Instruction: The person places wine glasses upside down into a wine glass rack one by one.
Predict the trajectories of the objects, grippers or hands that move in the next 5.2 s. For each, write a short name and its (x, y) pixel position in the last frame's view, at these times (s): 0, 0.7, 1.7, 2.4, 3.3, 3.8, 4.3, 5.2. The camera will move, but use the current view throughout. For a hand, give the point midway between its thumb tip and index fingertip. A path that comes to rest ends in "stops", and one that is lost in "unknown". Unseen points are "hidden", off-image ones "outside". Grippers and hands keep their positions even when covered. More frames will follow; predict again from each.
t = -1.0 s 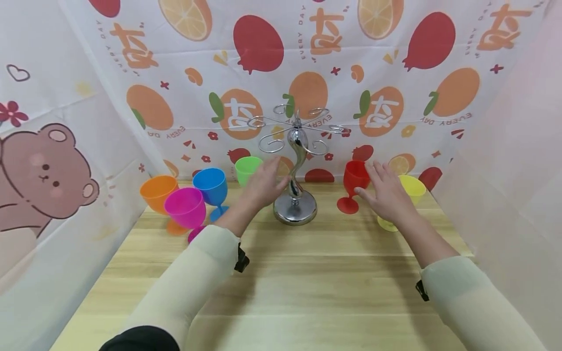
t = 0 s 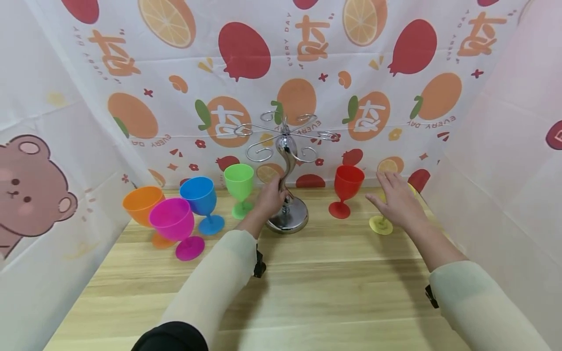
chrome wine glass rack: (288, 170) (281, 178) stops
yellow plastic wine glass: (388, 212) (388, 212) (388, 212) (383, 210) (384, 210) (385, 209) (384, 210) (360, 213)
left hand: (271, 189) (266, 200) (263, 206) stops
right hand: (358, 184) (373, 182) (364, 182) (366, 184) stops

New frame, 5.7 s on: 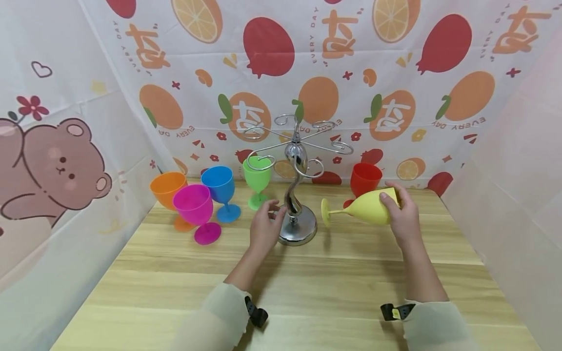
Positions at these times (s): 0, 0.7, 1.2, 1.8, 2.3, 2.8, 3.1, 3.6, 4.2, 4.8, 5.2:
yellow plastic wine glass: (367, 208) (338, 201) (330, 203) (325, 204) (326, 204) (325, 205) (326, 205) (325, 204) (324, 205) (319, 204) (317, 205)
left hand: (268, 204) (289, 211) (306, 211) (304, 207) (304, 207) (305, 207) (304, 207) (304, 207) (301, 207) (294, 204) (290, 202)
right hand: (370, 187) (348, 182) (338, 184) (333, 186) (333, 186) (333, 187) (333, 187) (333, 188) (331, 193) (323, 201) (314, 207)

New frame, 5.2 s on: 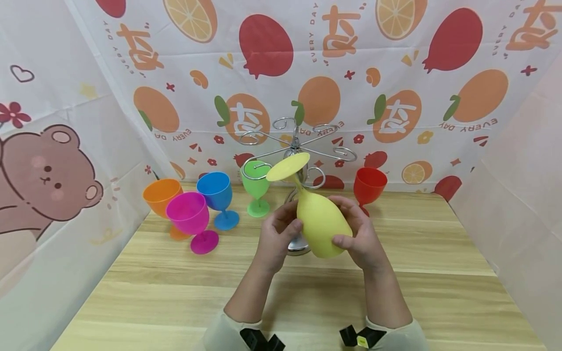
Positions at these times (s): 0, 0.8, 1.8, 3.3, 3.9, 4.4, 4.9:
yellow plastic wine glass: (317, 214) (317, 216) (314, 215) (324, 205) (320, 200) (316, 198) (313, 198)
left hand: (288, 211) (287, 211) (286, 209) (302, 216) (296, 209) (292, 206) (291, 205)

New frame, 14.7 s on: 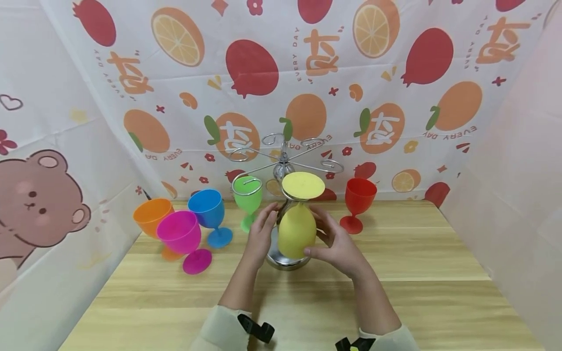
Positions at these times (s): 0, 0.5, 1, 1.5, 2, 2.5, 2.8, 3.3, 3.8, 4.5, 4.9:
chrome wine glass rack: (284, 197) (285, 197) (285, 197) (284, 198) (274, 202) (271, 205) (272, 205) (282, 204) (285, 204) stops
yellow plastic wine glass: (298, 223) (298, 223) (297, 223) (297, 223) (303, 221) (306, 220) (308, 216) (318, 209) (320, 205) stops
left hand: (261, 208) (267, 208) (267, 210) (267, 211) (259, 214) (257, 219) (260, 220) (270, 220) stops
right hand: (292, 227) (292, 228) (290, 227) (289, 226) (295, 223) (297, 223) (299, 220) (306, 211) (308, 209) (310, 210) (313, 209)

